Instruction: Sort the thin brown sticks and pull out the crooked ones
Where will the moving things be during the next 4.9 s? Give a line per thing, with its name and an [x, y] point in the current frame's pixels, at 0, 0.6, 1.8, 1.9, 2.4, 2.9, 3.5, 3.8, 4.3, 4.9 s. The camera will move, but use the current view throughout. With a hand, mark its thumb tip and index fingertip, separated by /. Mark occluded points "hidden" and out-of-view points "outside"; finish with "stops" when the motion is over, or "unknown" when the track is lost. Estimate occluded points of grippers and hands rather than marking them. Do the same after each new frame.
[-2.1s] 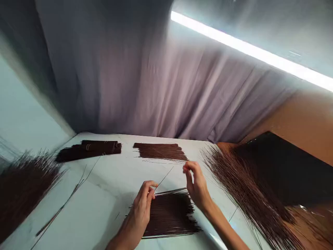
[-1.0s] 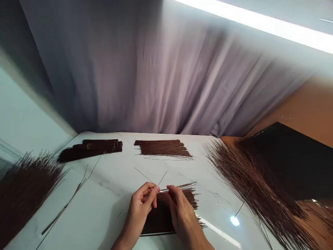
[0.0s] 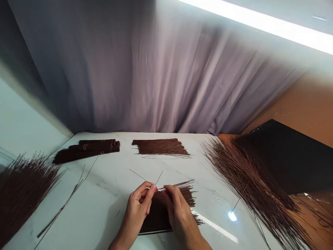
thin brown stick: [157, 181] [155, 181] [169, 208] [168, 206] [164, 199] [159, 190] [159, 189] [158, 189] [160, 181] [165, 183]
thin brown stick: [145, 179] [141, 179] [155, 191] [156, 190] [149, 185] [144, 184] [143, 179] [155, 180] [177, 182] [175, 181]
left hand: [157, 185]/[157, 194] [151, 186]/[154, 199] [166, 209]/[165, 224] [168, 206]/[166, 221] [160, 196]/[159, 210] [159, 192]/[158, 201] [161, 196]/[157, 205] [161, 194]/[157, 203] [157, 192]/[155, 201] [161, 196]/[158, 205]
right hand: [166, 195]/[162, 188] [168, 198]/[167, 205] [172, 193]/[173, 200] [174, 186]/[174, 193] [178, 196]/[180, 204] [183, 179]/[183, 185] [151, 187]/[140, 182] [167, 184]/[166, 183] [189, 172]/[189, 165] [178, 182]/[178, 193]

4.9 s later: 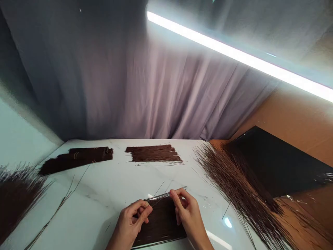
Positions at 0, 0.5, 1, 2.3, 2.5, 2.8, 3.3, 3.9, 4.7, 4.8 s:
thin brown stick: hidden hidden hidden [159, 196] [158, 196] [154, 187] [149, 187] stops
thin brown stick: hidden hidden hidden [149, 165] [151, 165] [150, 163] [140, 186] [139, 186] [137, 187] [135, 186]
left hand: [154, 205]/[150, 215] [158, 216]/[157, 207] [155, 200]/[156, 206] [145, 204]/[150, 207] [146, 199]/[150, 200] [146, 196]/[149, 201] [145, 194]/[148, 200] [143, 195]/[147, 197] [146, 190]/[150, 196] [145, 190]/[150, 197]
right hand: [170, 190]/[171, 202] [167, 191]/[164, 203] [148, 225]/[147, 213] [167, 166]/[165, 166] [165, 164]/[165, 168] [170, 167]/[167, 170] [158, 198]/[156, 198] [158, 200]/[156, 200] stops

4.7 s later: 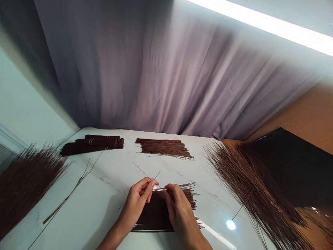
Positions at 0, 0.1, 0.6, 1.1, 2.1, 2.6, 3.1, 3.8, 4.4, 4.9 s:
thin brown stick: [147, 176] [145, 175] [145, 174] [144, 173] [146, 174] [144, 174] [143, 172] [139, 175] [147, 174] [152, 174]
left hand: [156, 180]/[159, 186] [155, 180]/[159, 187] [157, 180]/[156, 192] [155, 180]/[155, 191] [156, 181]/[155, 196] [151, 179]/[150, 193] [151, 177]/[151, 190] [154, 180]/[154, 190] [156, 184]/[151, 196] [153, 182]/[152, 194]
right hand: [166, 193]/[164, 189] [167, 192]/[164, 189] [166, 194]/[163, 190] [166, 195]/[161, 193] [169, 197]/[165, 203] [166, 196]/[162, 202] [166, 193]/[162, 198] [178, 163]/[178, 168] [148, 180]/[137, 175] [169, 166]/[165, 158]

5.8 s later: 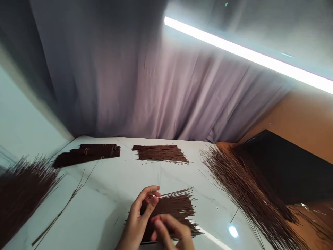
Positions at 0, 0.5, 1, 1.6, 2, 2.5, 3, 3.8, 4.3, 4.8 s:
thin brown stick: hidden hidden hidden [161, 188] [154, 181] [148, 180] [146, 178] [146, 178] [160, 204] [160, 203]
thin brown stick: hidden hidden hidden hidden [159, 164] [151, 171] [143, 178] [133, 182] [148, 195] [146, 192]
left hand: [156, 194]/[159, 191] [157, 205]/[162, 210] [153, 200]/[161, 202] [153, 192]/[153, 203] [151, 190]/[154, 194] [148, 185]/[150, 194] [146, 184]/[150, 192] [146, 183]/[150, 193] [162, 208]/[161, 229] [158, 204]/[156, 223]

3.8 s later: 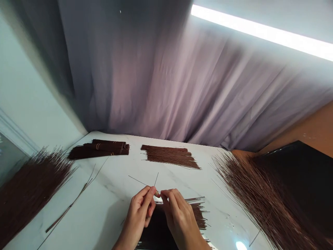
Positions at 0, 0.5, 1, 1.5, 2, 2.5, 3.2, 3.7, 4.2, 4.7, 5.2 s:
thin brown stick: [156, 181] [170, 212] [170, 211] [166, 205] [162, 199] [163, 200] [164, 201] [165, 201] hidden hidden hidden
thin brown stick: [143, 183] [158, 201] [155, 196] [159, 199] [149, 189] [146, 192] [162, 194] [165, 191] hidden hidden hidden
left hand: [156, 187]/[159, 197] [173, 218]/[170, 240] [168, 212]/[165, 232] [170, 211]/[168, 231] [159, 194]/[163, 216] [164, 202]/[159, 210] [165, 204]/[161, 210] [165, 202]/[159, 211] [169, 208]/[171, 209] [166, 210]/[169, 216] [161, 206]/[167, 212]
right hand: [165, 198]/[159, 195] [170, 192]/[169, 199] [168, 194]/[166, 200] [172, 193]/[171, 199] [179, 201]/[178, 207] [186, 188]/[185, 193] [166, 189]/[167, 189] [194, 194]/[188, 187] [194, 228]/[188, 232] [293, 223]/[293, 214] [179, 161]/[179, 158]

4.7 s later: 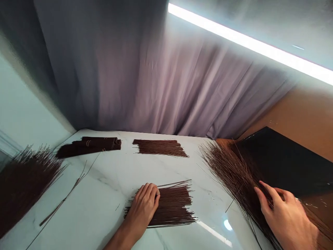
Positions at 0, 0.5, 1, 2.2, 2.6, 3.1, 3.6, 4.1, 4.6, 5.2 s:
thin brown stick: hidden hidden [159, 171] [152, 174] [150, 175] [150, 174] [150, 175] [153, 177] [155, 182] [164, 194]
thin brown stick: hidden hidden hidden [133, 176] [135, 176] [135, 176] [135, 175] [137, 175] [138, 175] [147, 184]
left hand: [156, 193]/[160, 198] [151, 189]/[157, 194] [150, 182]/[153, 181] [149, 179]/[150, 187] [149, 178]/[150, 187] [150, 179]/[150, 189] [150, 180]/[149, 190] [153, 185]/[152, 196] [154, 184]/[152, 196] [160, 194]/[157, 206]
right hand: [256, 189]/[257, 184] [169, 151]/[168, 149] [168, 148]/[167, 151] [160, 187]/[155, 187] [159, 188]/[155, 188] [159, 188]/[155, 188] [159, 190]/[154, 189] [159, 189]/[156, 192] [165, 192]/[162, 198] [164, 183]/[163, 189]

